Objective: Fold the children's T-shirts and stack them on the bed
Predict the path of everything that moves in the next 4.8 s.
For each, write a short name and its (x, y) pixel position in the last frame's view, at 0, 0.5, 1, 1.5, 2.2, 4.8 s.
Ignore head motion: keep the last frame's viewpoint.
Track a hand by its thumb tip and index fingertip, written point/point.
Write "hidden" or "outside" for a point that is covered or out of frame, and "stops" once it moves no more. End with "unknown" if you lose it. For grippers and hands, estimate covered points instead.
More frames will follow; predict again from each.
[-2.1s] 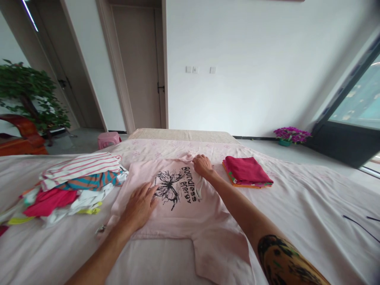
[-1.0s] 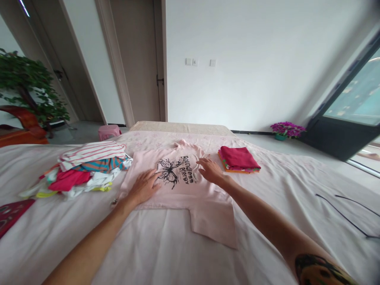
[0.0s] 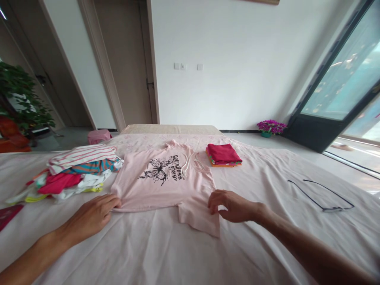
pale pink T-shirt with butterfly print: (168, 178) (166, 178) (164, 178) (162, 172) (166, 179) (166, 181)
right hand: (225, 209)/(211, 213) (189, 177)/(182, 166) (183, 174)/(178, 164) (163, 189)/(148, 182) (222, 210)/(207, 212) (199, 165)/(200, 165)

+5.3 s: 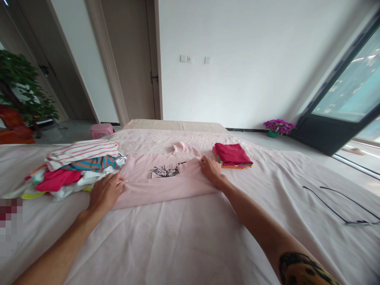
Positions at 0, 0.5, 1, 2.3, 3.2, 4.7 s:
left hand: (123, 182)/(122, 182) (153, 193)/(159, 184) (140, 197)/(140, 181) (146, 187)/(149, 174) (136, 177)/(139, 163) (120, 180)/(124, 178)
right hand: (201, 162)/(202, 163) (189, 171)/(188, 164) (195, 180)/(194, 169) (192, 148)/(189, 144) (193, 162)/(189, 160) (219, 177)/(216, 176)

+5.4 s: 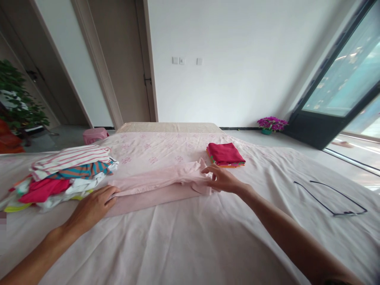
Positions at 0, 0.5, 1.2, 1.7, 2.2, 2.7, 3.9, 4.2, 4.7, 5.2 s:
pale pink T-shirt with butterfly print: (161, 188) (161, 187) (160, 188) (164, 185) (157, 186) (154, 186) (162, 187) (164, 185) (164, 186) (152, 186)
left hand: (117, 196)/(120, 193) (109, 200)/(115, 197) (95, 208)/(112, 204) (147, 187)/(147, 177) (122, 204)/(125, 199) (114, 162)/(120, 159) (107, 194)/(120, 190) (151, 183)/(157, 177) (146, 187)/(146, 177) (179, 192)/(183, 188)
right hand: (210, 182)/(203, 175) (215, 181)/(207, 181) (220, 188)/(212, 187) (192, 173)/(193, 165) (188, 184)/(186, 179) (194, 174)/(188, 173) (216, 175)/(206, 173) (192, 171)/(189, 161) (208, 173)/(206, 170) (208, 178)/(203, 172)

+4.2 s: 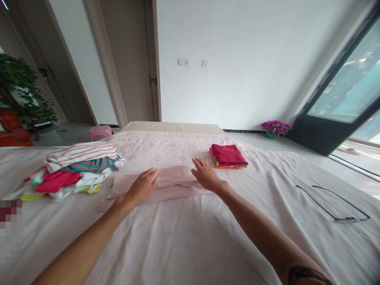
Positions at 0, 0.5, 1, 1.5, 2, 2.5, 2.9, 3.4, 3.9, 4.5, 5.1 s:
pale pink T-shirt with butterfly print: (168, 183) (168, 184) (157, 182) (157, 185) (158, 185) (157, 185) (156, 184) (155, 184) (155, 188) (160, 188) (159, 188)
left hand: (156, 180)/(161, 175) (151, 183)/(150, 174) (182, 190)/(186, 186) (177, 177)/(183, 172) (179, 180)/(186, 176) (187, 184)/(187, 185) (187, 183)/(186, 173) (190, 185)/(186, 172) (190, 185)/(186, 172) (199, 190)/(201, 184) (197, 188)/(200, 185)
right hand: (195, 171)/(193, 161) (211, 173)/(208, 170) (211, 178)/(205, 172) (209, 170)/(204, 168) (210, 181)/(203, 178) (219, 178)/(212, 181) (203, 176)/(204, 171) (199, 175)/(199, 168) (220, 172)/(220, 177) (217, 179)/(216, 179) (215, 178)/(217, 181)

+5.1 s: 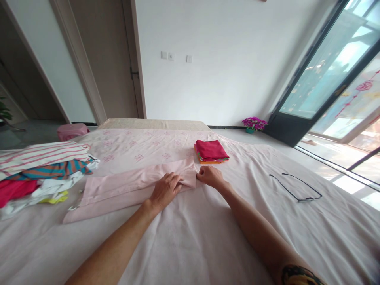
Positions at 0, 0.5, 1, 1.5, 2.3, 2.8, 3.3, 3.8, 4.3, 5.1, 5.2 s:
pale pink T-shirt with butterfly print: (140, 188) (140, 189) (139, 187) (150, 182) (141, 185) (142, 184) (160, 184) (167, 180) (162, 183) (140, 185) (139, 186)
left hand: (180, 185)/(183, 182) (179, 184)/(182, 180) (182, 186)/(183, 186) (144, 175)/(146, 170) (94, 194)/(87, 189) unknown
right hand: (199, 174)/(201, 176) (194, 190)/(191, 180) (204, 179)/(198, 182) (178, 173)/(176, 164) (180, 175)/(181, 165) (168, 188)/(163, 174) (169, 183)/(165, 173) (173, 179)/(168, 167) (167, 189)/(160, 178) (181, 173)/(177, 169) (181, 174)/(177, 170)

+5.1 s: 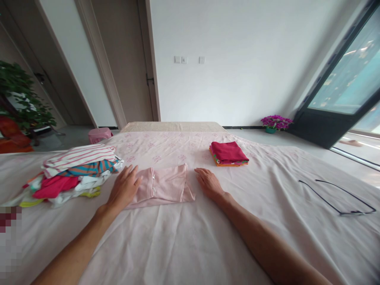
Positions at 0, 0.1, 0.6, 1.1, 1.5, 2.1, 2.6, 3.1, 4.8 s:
pale pink T-shirt with butterfly print: (159, 185) (159, 186) (161, 186) (162, 183) (161, 180) (161, 178) (161, 177) (160, 177) (148, 187)
left hand: (140, 178)/(138, 168) (150, 181)/(150, 170) (156, 187)/(156, 174) (161, 195)/(164, 182) stops
right hand: (198, 175)/(194, 171) (198, 176)/(194, 173) (195, 181)/(191, 181) (200, 187)/(193, 188) (195, 201)/(192, 195) (192, 197)/(193, 198) (194, 194)/(192, 195) (190, 198)/(192, 197) (178, 202)/(172, 187)

